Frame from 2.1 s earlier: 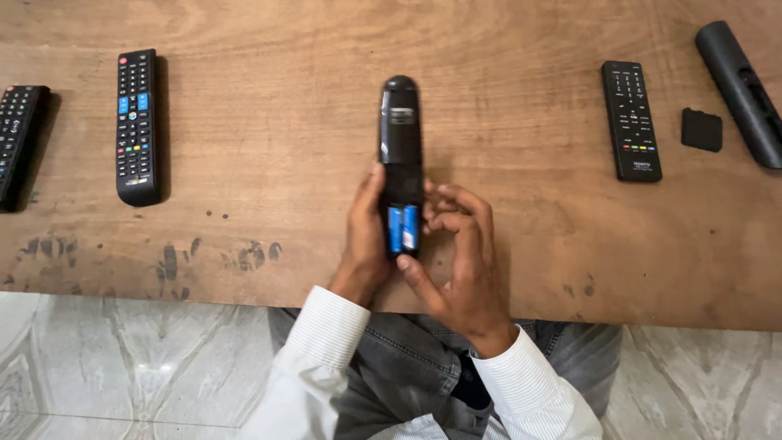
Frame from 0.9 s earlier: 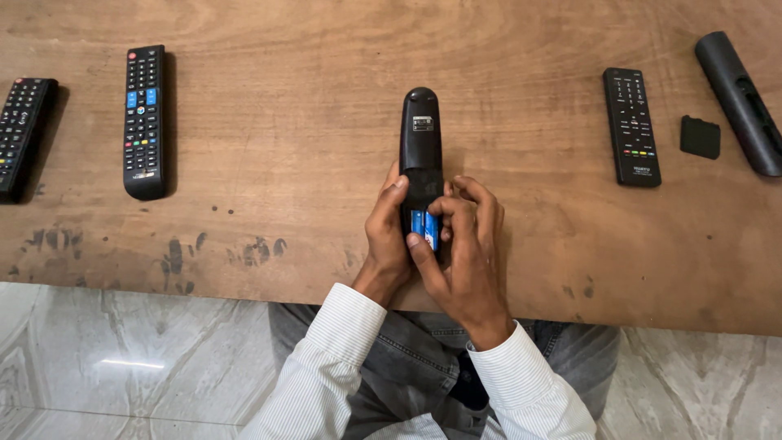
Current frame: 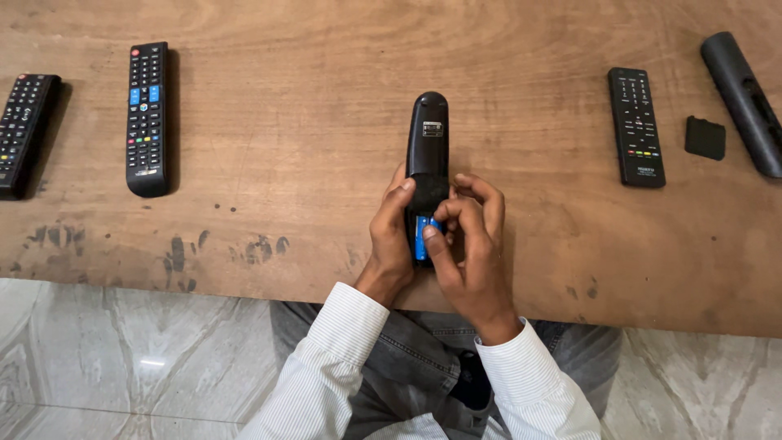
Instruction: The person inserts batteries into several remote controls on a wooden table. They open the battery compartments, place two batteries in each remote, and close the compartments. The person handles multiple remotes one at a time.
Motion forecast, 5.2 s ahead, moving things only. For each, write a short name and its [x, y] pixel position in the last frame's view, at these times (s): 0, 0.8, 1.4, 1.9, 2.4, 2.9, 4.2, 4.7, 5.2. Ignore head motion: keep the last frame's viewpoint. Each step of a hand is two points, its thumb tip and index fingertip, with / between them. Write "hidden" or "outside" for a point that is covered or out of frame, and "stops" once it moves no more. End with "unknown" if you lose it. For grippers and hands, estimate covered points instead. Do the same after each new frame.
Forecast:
curved glossy black remote: [428, 177] [417, 171] [415, 170] [416, 169] [422, 167] [423, 169] [395, 168] [395, 164] [390, 173]
blue AA battery: [434, 232] [432, 222] [435, 224] [466, 234] [450, 246] [451, 250] [470, 237] stops
blue AA battery: [420, 238] [417, 230] [416, 227] [417, 225] [420, 223] [422, 224] [456, 226] stops
left hand: [407, 181]/[436, 163] [402, 173]/[429, 163] [398, 170]/[426, 158] [398, 168]/[430, 162] [395, 169]/[431, 152] [400, 166]/[431, 155] [368, 165]/[416, 166] [375, 174]/[402, 142] [395, 170]/[400, 164]
right hand: [428, 227]/[439, 215] [431, 231]/[438, 197] [435, 232]/[449, 202] [472, 229]/[456, 212] [412, 233]/[431, 224] [418, 232]/[431, 237] [455, 232]/[477, 213] [466, 215]/[485, 209] [491, 207]/[494, 207]

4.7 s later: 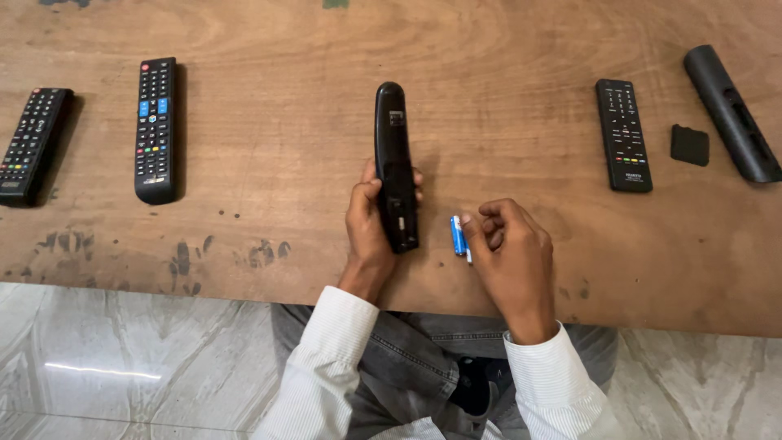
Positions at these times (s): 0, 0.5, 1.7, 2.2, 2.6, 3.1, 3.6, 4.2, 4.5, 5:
blue AA battery: [458, 235] [458, 235] [464, 222] [458, 224] [461, 219] [475, 225] [483, 216] [489, 220] [482, 226] [464, 227]
left hand: [375, 177]/[402, 146] [395, 173]/[400, 168] [419, 180]/[403, 152] [381, 180]/[434, 141] stops
right hand: [465, 216]/[483, 211] [489, 208]/[491, 209] [455, 221]/[472, 216] [452, 222]/[467, 223] [463, 208]/[468, 204] [477, 227]/[488, 217] [484, 226]/[483, 203] [504, 214]/[485, 218] [499, 215]/[474, 203] [470, 240]/[470, 210]

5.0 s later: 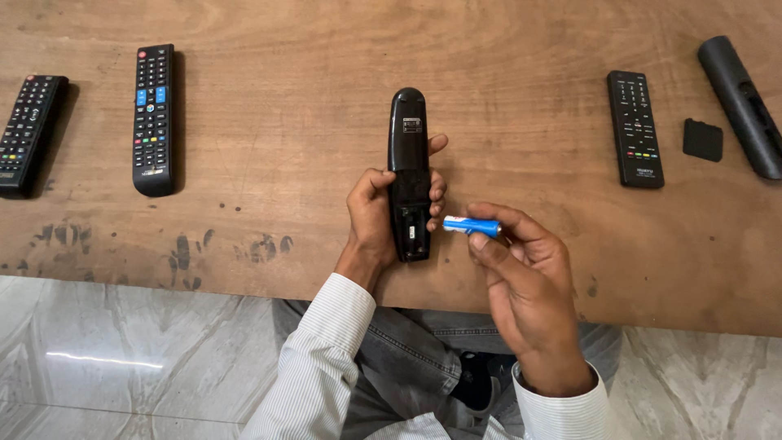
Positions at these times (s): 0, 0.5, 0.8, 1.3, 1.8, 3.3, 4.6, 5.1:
blue AA battery: [472, 226] [471, 240] [491, 243] [465, 234] [418, 236] [410, 230] stops
left hand: [391, 175]/[443, 136] [390, 174]/[442, 137] [388, 175]/[442, 139] [389, 175]/[441, 137] [377, 149]/[442, 140] stops
right hand: [478, 240]/[478, 209] [467, 236]/[501, 203] [518, 229]/[499, 214] [481, 230]/[482, 207] [423, 250]/[436, 240] [417, 257]/[416, 241] stops

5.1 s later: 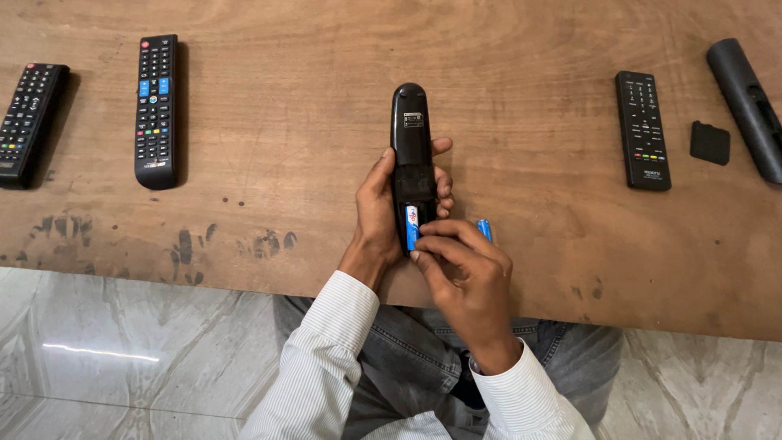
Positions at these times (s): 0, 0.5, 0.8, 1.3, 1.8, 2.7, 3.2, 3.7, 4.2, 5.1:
blue AA battery: [485, 233] [485, 233] [485, 233] [481, 238] [477, 242] [495, 236] [502, 227] [460, 228] [429, 229] [423, 229]
right hand: [418, 252]/[418, 241] [420, 251]/[420, 239] [419, 249]/[419, 238] [440, 249]/[439, 234] [472, 247]/[475, 229] [514, 243]/[515, 214] [516, 227]/[495, 218] [470, 233]/[479, 207] [436, 234]/[436, 211] [424, 228]/[426, 203]

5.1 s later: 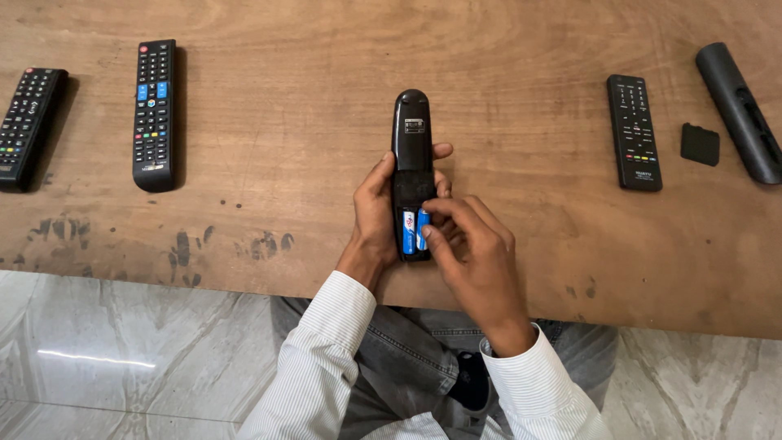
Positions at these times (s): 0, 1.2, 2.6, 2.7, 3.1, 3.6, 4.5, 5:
curved glossy black remote: [413, 175] [415, 177] [414, 180] [415, 181] [415, 179] [416, 177] [455, 174] [475, 170]
left hand: [386, 149]/[448, 144] [386, 151]/[445, 151] [387, 154]/[443, 156] [388, 154]/[444, 157] [389, 153]/[443, 155] [388, 164]/[442, 148] [438, 207]/[425, 132] [447, 202]/[433, 142]
right hand: [423, 229]/[426, 204] [427, 228]/[424, 206] [435, 233]/[424, 209] [435, 234]/[425, 211] [433, 239]/[425, 216] [409, 251]/[430, 209] [446, 235]/[454, 193] [470, 224]/[495, 175]

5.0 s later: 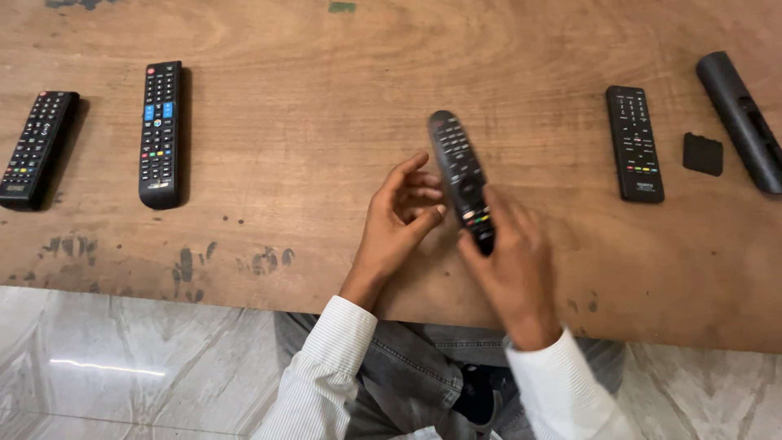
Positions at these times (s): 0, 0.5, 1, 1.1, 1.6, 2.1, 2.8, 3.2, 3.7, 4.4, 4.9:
curved glossy black remote: [462, 181] [599, 133] [604, 131] [608, 138] stops
long remote with blue buttons: [160, 134] [160, 134] [160, 134] [160, 134] [224, 127] [413, 164] [443, 165] [442, 165] [438, 166] [429, 163] [419, 161]
slim black battery: hidden hidden hidden hidden hidden [414, 185] [439, 193] [440, 193] [437, 194] [435, 181] [476, 209]
left hand: [441, 212]/[427, 154] [441, 204]/[426, 158] [348, 170]/[345, 149] [283, 156]/[268, 137] [248, 163]/[207, 146] [398, 195]/[435, 164] [417, 168]/[466, 157] [416, 168]/[457, 178] [411, 169]/[433, 172] [411, 159]/[453, 175] [401, 160]/[452, 145]
right hand: [464, 233]/[487, 185] [589, 170]/[613, 157] [592, 179]/[611, 164] [576, 191]/[590, 179] [531, 221]/[531, 213] [433, 244]/[457, 212] [416, 223]/[445, 175] [418, 216]/[445, 169] [419, 201]/[441, 168] [423, 200]/[440, 160] [455, 203]/[458, 197]

